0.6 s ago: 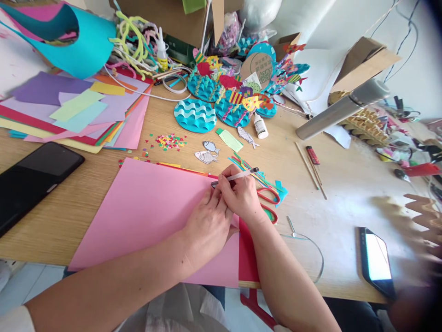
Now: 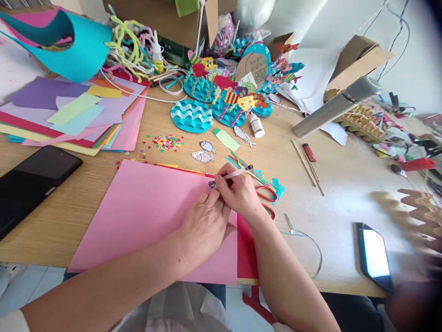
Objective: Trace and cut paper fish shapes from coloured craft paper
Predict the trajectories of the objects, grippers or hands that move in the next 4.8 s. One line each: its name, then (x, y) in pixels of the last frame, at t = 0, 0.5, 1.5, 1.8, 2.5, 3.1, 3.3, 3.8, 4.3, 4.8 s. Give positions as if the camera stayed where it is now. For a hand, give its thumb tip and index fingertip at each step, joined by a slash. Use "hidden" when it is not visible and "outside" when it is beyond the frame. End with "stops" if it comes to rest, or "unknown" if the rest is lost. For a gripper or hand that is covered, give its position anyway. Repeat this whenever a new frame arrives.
white pen with black tip: (235, 173) (236, 174) (264, 173) (262, 178) (282, 204) (263, 242) (272, 220) (270, 169) (262, 149) (261, 158)
white paper fish template: (213, 184) (214, 185) (221, 186) (221, 186) (220, 185) (221, 184) (225, 178) (234, 158) (241, 135) (241, 135)
left hand: (234, 222)/(227, 201) (234, 225)/(225, 205) (235, 228)/(225, 200) (235, 227)/(224, 200) (236, 224)/(225, 196) (237, 222)/(229, 199) (235, 221)/(231, 194) (228, 221)/(228, 189) (176, 238)/(188, 214) (199, 292)/(211, 245)
right hand: (218, 177)/(219, 183) (220, 179)/(220, 185) (241, 168)/(238, 173) (248, 160)/(239, 156) (270, 195)/(259, 189) (259, 231)/(247, 220) (263, 207)/(256, 199) (257, 157)/(255, 154) (261, 145)/(259, 138) (266, 162)/(256, 149)

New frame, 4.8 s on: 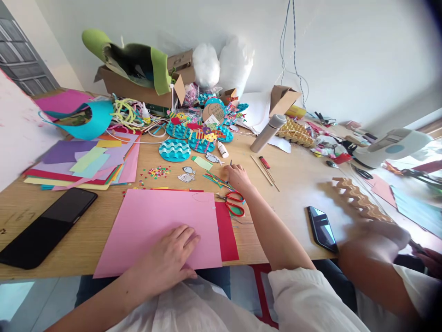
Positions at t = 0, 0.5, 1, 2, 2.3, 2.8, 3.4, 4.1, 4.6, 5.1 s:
red-handled scissors: (231, 201) (233, 203) (239, 201) (215, 183) (212, 183) (210, 185) (205, 185) (201, 187) (196, 187) (193, 187)
left hand: (194, 275)/(199, 239) (195, 262)/(199, 241) (184, 246)/(196, 233) (183, 259)/(198, 237) (184, 259)/(198, 238) (186, 260)/(199, 238) stops
right hand: (231, 175)/(224, 167) (232, 204)/(230, 201) (231, 208)/(237, 207) (227, 199)/(237, 204) (225, 201)/(234, 205) (224, 204)/(235, 203) (220, 203)/(234, 203) (219, 204)/(235, 203) (215, 205)/(231, 202) (212, 204)/(229, 203)

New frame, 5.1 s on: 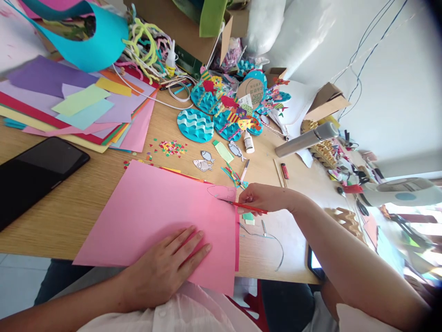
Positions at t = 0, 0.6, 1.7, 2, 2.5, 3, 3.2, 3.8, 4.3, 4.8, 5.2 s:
right hand: (234, 213)/(250, 215) (234, 211)/(252, 214) (235, 204)/(245, 220) (233, 204)/(250, 219) (228, 210)/(248, 219) (225, 208)/(241, 219) (226, 209)/(241, 219) (227, 209)/(238, 223) (229, 212)/(245, 220) (231, 210)/(247, 218) (228, 206)/(243, 219)

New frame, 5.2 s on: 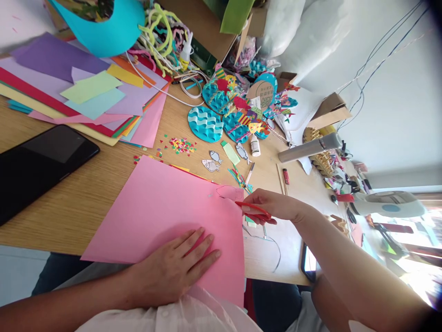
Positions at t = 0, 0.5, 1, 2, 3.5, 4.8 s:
red-handled scissors: (245, 207) (246, 202) (245, 201) (241, 203) (227, 233) (221, 230)
left hand: (195, 272)/(218, 254) (195, 272)/(217, 255) (195, 273)/(217, 255) (195, 274)/(218, 255) (207, 287)/(210, 248) (222, 189)/(221, 183)
right hand: (240, 210)/(251, 223) (237, 202)/(252, 222) (237, 202)/(252, 219) (233, 205)/(250, 221) (227, 233)/(226, 236) (224, 231)/(222, 236)

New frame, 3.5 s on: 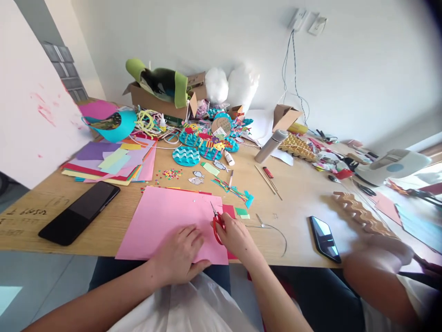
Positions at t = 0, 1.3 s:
left hand: (209, 264)/(208, 238) (210, 195)/(209, 192)

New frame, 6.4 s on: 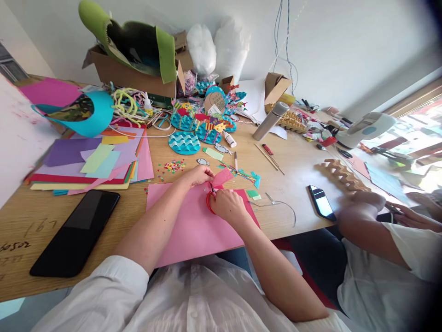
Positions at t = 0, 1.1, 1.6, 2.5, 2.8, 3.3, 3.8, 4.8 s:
red-handled scissors: (211, 196) (212, 195) (215, 220) (215, 216) stops
small pink paper piece: hidden (222, 178) (222, 173) (217, 156) stops
curled turquoise paper sheet: (90, 114) (90, 114) (90, 114) (90, 114) (90, 114) (77, 101) (58, 82) (99, 119)
right hand: (214, 195)/(217, 202) (214, 193)/(217, 200) (222, 216)/(223, 217) (222, 151)/(223, 150) (232, 160)/(232, 158) unknown

